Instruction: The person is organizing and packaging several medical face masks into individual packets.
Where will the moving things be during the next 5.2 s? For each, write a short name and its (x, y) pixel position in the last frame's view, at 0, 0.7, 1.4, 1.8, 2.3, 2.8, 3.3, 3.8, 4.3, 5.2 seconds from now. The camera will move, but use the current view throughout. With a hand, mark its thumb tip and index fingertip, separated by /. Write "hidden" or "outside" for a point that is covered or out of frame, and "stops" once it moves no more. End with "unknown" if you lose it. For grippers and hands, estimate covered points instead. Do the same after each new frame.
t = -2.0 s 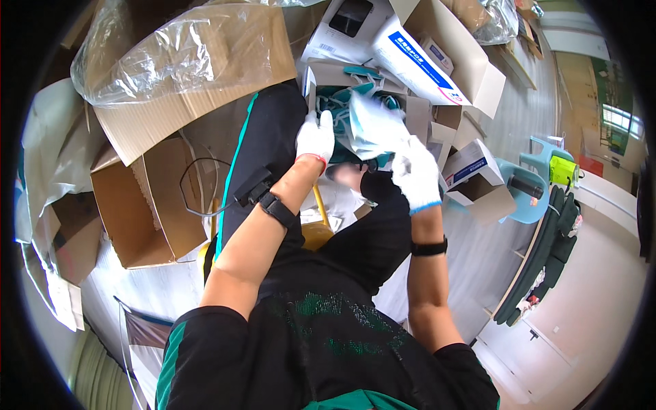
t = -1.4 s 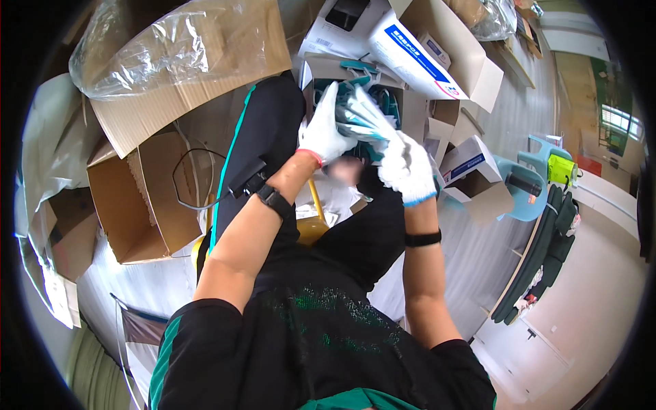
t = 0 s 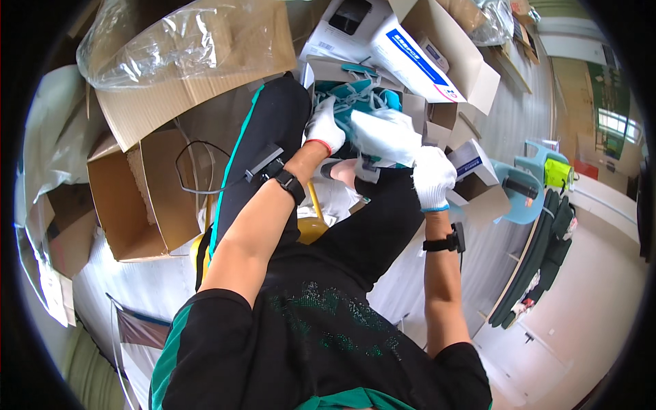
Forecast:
bunch of opened white mask packets: (385, 136) (407, 144) (387, 140) (407, 151) (420, 155) (425, 166) (457, 190) (478, 143) outside hidden
teal face mask: hidden (418, 136) (392, 132) (420, 135) (425, 148) (423, 160) (406, 135) (362, 126) hidden hidden
left hand: (335, 129)/(333, 99) (358, 141)/(365, 118) (362, 123)/(363, 118) (357, 108)/(355, 101) (392, 146)/(404, 115) (393, 149)/(392, 145) (381, 115)/(377, 115) (337, 129)/(336, 121) (367, 127)/(359, 124) (377, 140)/(366, 135)
right hand: (422, 158)/(420, 153) (442, 168)/(438, 166) (411, 166)/(412, 157) (431, 171)/(428, 167) (435, 182)/(429, 180) (442, 194)/(438, 191) (476, 224)/(471, 218) (479, 186)/(471, 190) outside/(507, 1) (422, 70)/(428, 52)

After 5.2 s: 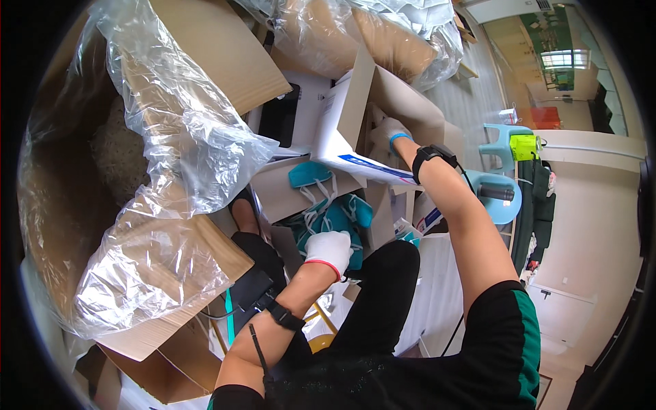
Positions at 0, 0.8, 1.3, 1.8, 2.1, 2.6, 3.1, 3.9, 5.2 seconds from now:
stack of packets with teal masks: hidden hidden (468, 202) (377, 334) (381, 345) (403, 279) (373, 360) (305, 349) (287, 339)
left hand: (351, 250)/(340, 247) (353, 247)/(342, 242) (377, 236)/(364, 214) (389, 320)/(386, 302) (386, 331)/(395, 307) (380, 332)/(377, 316) (367, 371)/(386, 358) (288, 366)/(283, 358) (298, 337)/(292, 325)
right hand: (374, 134)/(374, 105) (375, 126)/(374, 114) (493, 186)/(480, 175) (424, 320)/(412, 302) (418, 339)/(415, 330) (426, 294)/(426, 283) (397, 363)/(395, 364) (321, 257)/(334, 234) (340, 356)/(333, 348)

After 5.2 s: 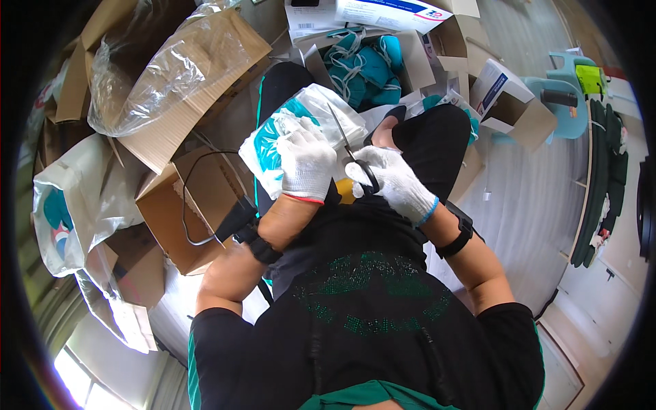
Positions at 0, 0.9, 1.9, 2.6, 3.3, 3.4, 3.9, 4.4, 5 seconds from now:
stack of packets with teal masks: (297, 138) (318, 112) (272, 140) (282, 144) (338, 103) (344, 99) (305, 139) (297, 107) (359, 123)
black-handled scissors: (351, 154) (346, 157) (364, 113) (362, 104) (404, 116) (412, 115) (369, 88) (351, 64) hidden
left hand: (310, 140)/(302, 117) (286, 131)/(295, 120) (270, 150)/(274, 130) (279, 152)/(284, 136) (315, 123)/(325, 98) (317, 118)/(329, 92) (301, 107)/(322, 105) (295, 72)/(321, 63) (356, 126)/(356, 110)
right hand: (354, 168)/(350, 164) (342, 186)/(346, 174) (364, 101)/(373, 84) (355, 99)/(371, 100) (385, 90)/(390, 90) (387, 91)/(394, 91) (371, 82)/(386, 91) (356, 80)/(368, 64) (391, 85)/(374, 82)

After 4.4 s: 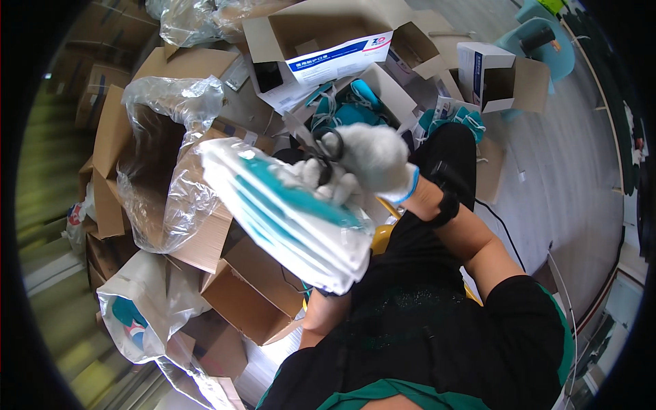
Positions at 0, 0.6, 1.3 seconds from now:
stack of packets with teal masks: (287, 215) (362, 181) (309, 220)
left hand: (274, 188)/(289, 173) (356, 190)/(354, 173) (304, 235)/(298, 221)
right hand: (330, 162)/(332, 145) (377, 132)/(363, 135) (336, 218)/(331, 195)

